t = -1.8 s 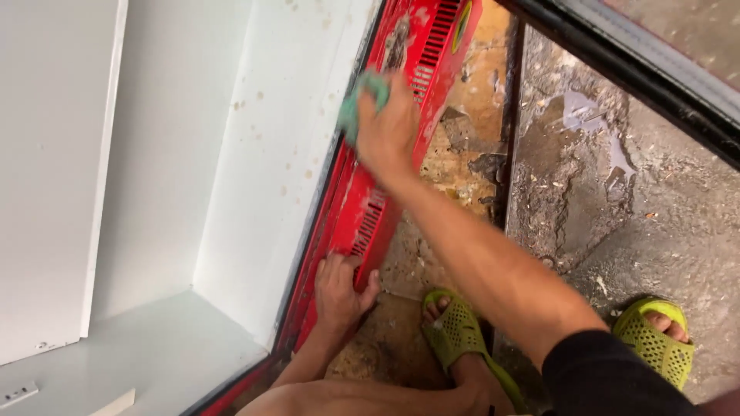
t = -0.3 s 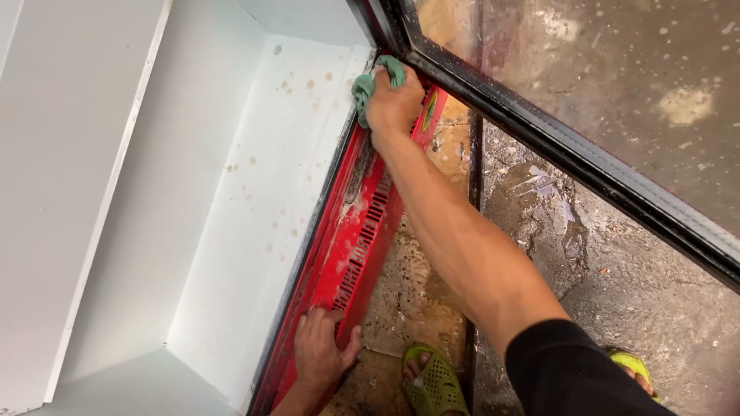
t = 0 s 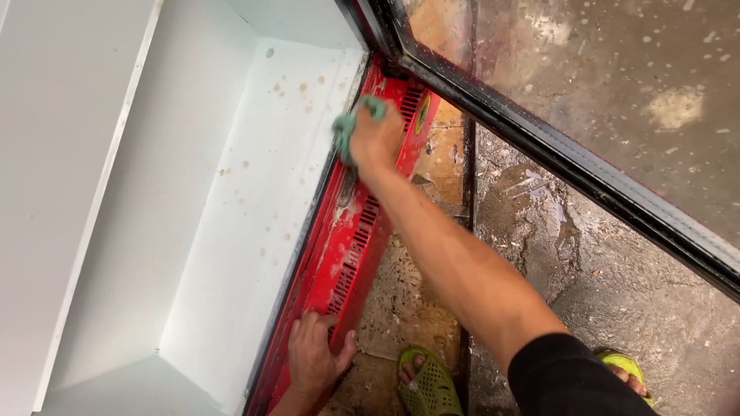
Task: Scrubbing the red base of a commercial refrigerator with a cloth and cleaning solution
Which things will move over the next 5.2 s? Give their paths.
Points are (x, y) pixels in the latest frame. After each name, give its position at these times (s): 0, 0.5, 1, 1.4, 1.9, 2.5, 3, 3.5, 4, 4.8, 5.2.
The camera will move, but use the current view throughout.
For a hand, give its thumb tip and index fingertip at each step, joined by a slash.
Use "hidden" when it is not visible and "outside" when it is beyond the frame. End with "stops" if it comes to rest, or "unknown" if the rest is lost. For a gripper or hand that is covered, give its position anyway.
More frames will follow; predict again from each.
green cleaning cloth: (354, 125) (367, 93) (367, 89) (368, 82) (386, 136) (389, 143) (310, 291) (314, 272) (293, 315) (318, 251) (285, 362)
left hand: (351, 328)/(334, 320) (351, 328)/(336, 321) (351, 328)/(335, 322) (351, 327)/(336, 321) (346, 325)/(334, 320) (346, 328)/(334, 327) (334, 369)/(319, 364) (335, 367)/(318, 368) (324, 367)/(307, 379) (329, 367)/(313, 370) (299, 388)/(278, 389)
right hand: (363, 102)/(364, 95) (376, 82)/(373, 86) (377, 77)/(377, 82) (373, 81)/(375, 77) (381, 129)/(384, 118) (397, 137)/(389, 126) (315, 284)/(316, 271) (316, 264)/(317, 252) (291, 314)/(290, 303) (309, 249)/(313, 239) (301, 379)/(284, 348)

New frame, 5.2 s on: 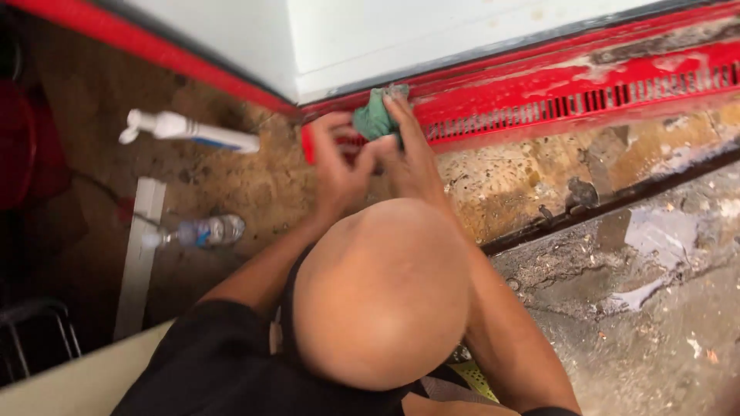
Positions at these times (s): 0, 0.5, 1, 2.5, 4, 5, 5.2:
green cleaning cloth: (377, 114) (299, 146) (389, 111) (405, 106) (412, 103) (374, 104) (527, 69)
left hand: (377, 146)/(356, 125) (312, 151)/(294, 138) (400, 113)/(386, 107) (361, 161)/(350, 137) (359, 165)/(350, 141) (372, 171)/(374, 153) unknown
right hand: (374, 141)/(386, 103) (507, 162)/(470, 147) (495, 145)/(498, 127) (426, 82)/(441, 93) (436, 77)/(447, 96) (412, 81)/(431, 90) (536, 55)/(556, 66)

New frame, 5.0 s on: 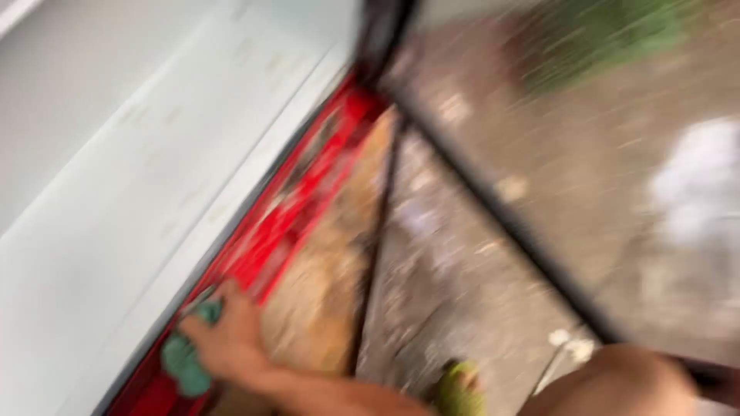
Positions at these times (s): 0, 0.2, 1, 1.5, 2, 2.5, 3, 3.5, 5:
green cleaning cloth: (191, 347) (281, 217) (274, 245) (270, 263) (255, 286) (234, 325) (245, 311) (246, 304) (280, 238)
right hand: (207, 297)/(229, 286) (277, 207)/(296, 201) unknown

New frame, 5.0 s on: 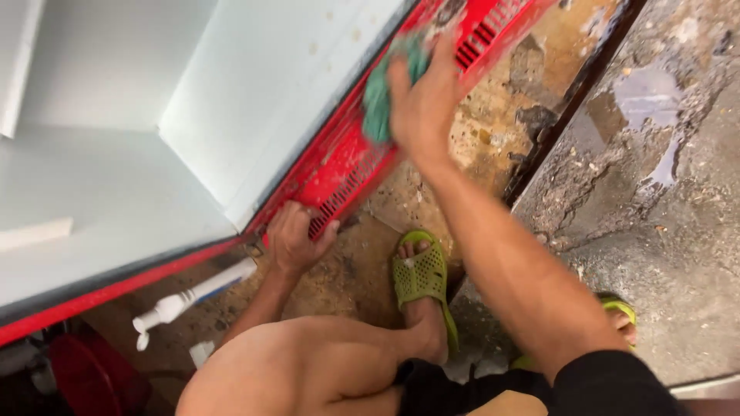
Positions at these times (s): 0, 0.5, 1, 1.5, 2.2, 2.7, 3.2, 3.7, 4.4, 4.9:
green cleaning cloth: (388, 90) (400, 78) (393, 88) (390, 85) (399, 80) (411, 57) (417, 55) outside (401, 80) (309, 210)
left hand: (336, 227)/(318, 221) (339, 228)/(319, 221) (337, 224)/(316, 219) (338, 221)/(316, 219) (340, 222)/(318, 217) (339, 223)/(318, 218) (339, 221)/(318, 215) (339, 223)/(317, 219) (306, 240)/(294, 240) (309, 237)/(298, 246)
right hand: (379, 74)/(402, 65) (397, 66)/(416, 54) (397, 72)/(408, 67) (402, 60)/(410, 60) (415, 47)/(423, 46) (434, 15)/(439, 14) (439, 4)/(442, 19) outside (407, 62)/(429, 51) (314, 169)/(328, 170)

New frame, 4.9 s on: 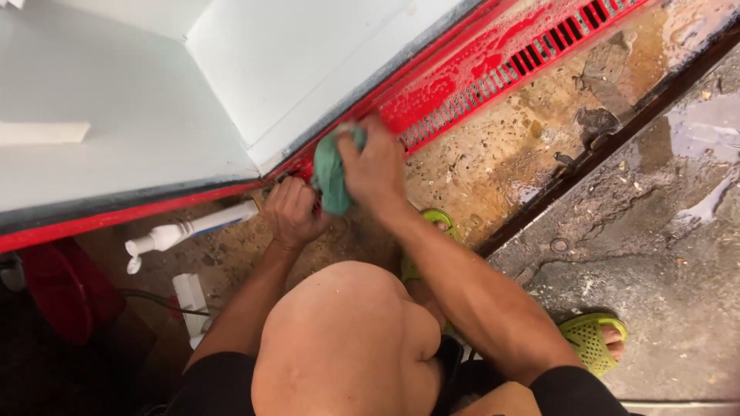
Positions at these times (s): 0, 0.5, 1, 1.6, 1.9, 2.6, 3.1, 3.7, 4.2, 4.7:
green cleaning cloth: (335, 169) (337, 164) (355, 145) (319, 196) (270, 200) (308, 183) (381, 136) (329, 168) (377, 127) (383, 134)
left hand: (329, 198)/(313, 204) (333, 203)/(313, 203) (331, 201)/(314, 205) (344, 204)/(301, 184) (278, 195)/(255, 198) (314, 176)/(296, 175) (379, 157)/(375, 132) (330, 190)/(320, 166) (365, 146)/(361, 134) (362, 149)/(364, 134)
right hand: (352, 125)/(364, 130) (354, 120)/(368, 135) (358, 113)/(369, 130) (353, 181)/(329, 170) (481, 162)/(423, 166) (498, 159)/(454, 158) (491, 159)/(460, 156) (503, 147)/(471, 143) (498, 153)/(468, 151) (499, 160)/(469, 163)

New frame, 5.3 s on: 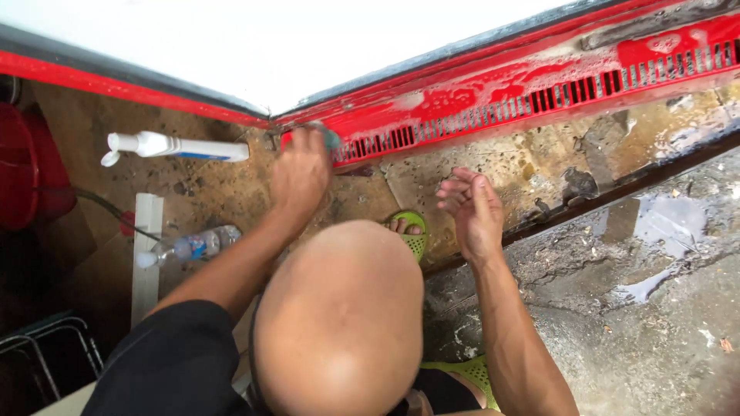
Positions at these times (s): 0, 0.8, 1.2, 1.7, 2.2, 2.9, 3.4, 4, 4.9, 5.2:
green cleaning cloth: (321, 138) (298, 138) (339, 130) (414, 108) (424, 107) (397, 116) (441, 101) (486, 89) (422, 103) (527, 81)
left hand: (324, 148)/(323, 135) (308, 151)/(312, 135) (335, 138)/(335, 128) (385, 124)/(401, 101) (401, 115)/(406, 102) (375, 125)/(380, 104) (414, 117)/(421, 96) (449, 99)/(458, 81) (418, 113)/(423, 96) (486, 86)/(499, 68)
right hand: (485, 176)/(459, 169) (488, 175)/(466, 169) (494, 174)/(472, 168) (484, 174)/(465, 171) (494, 172)/(471, 165) (492, 174)/(469, 168) (493, 176)/(470, 169) (495, 175)/(473, 169) (524, 169)/(500, 159) (516, 168)/(493, 161)

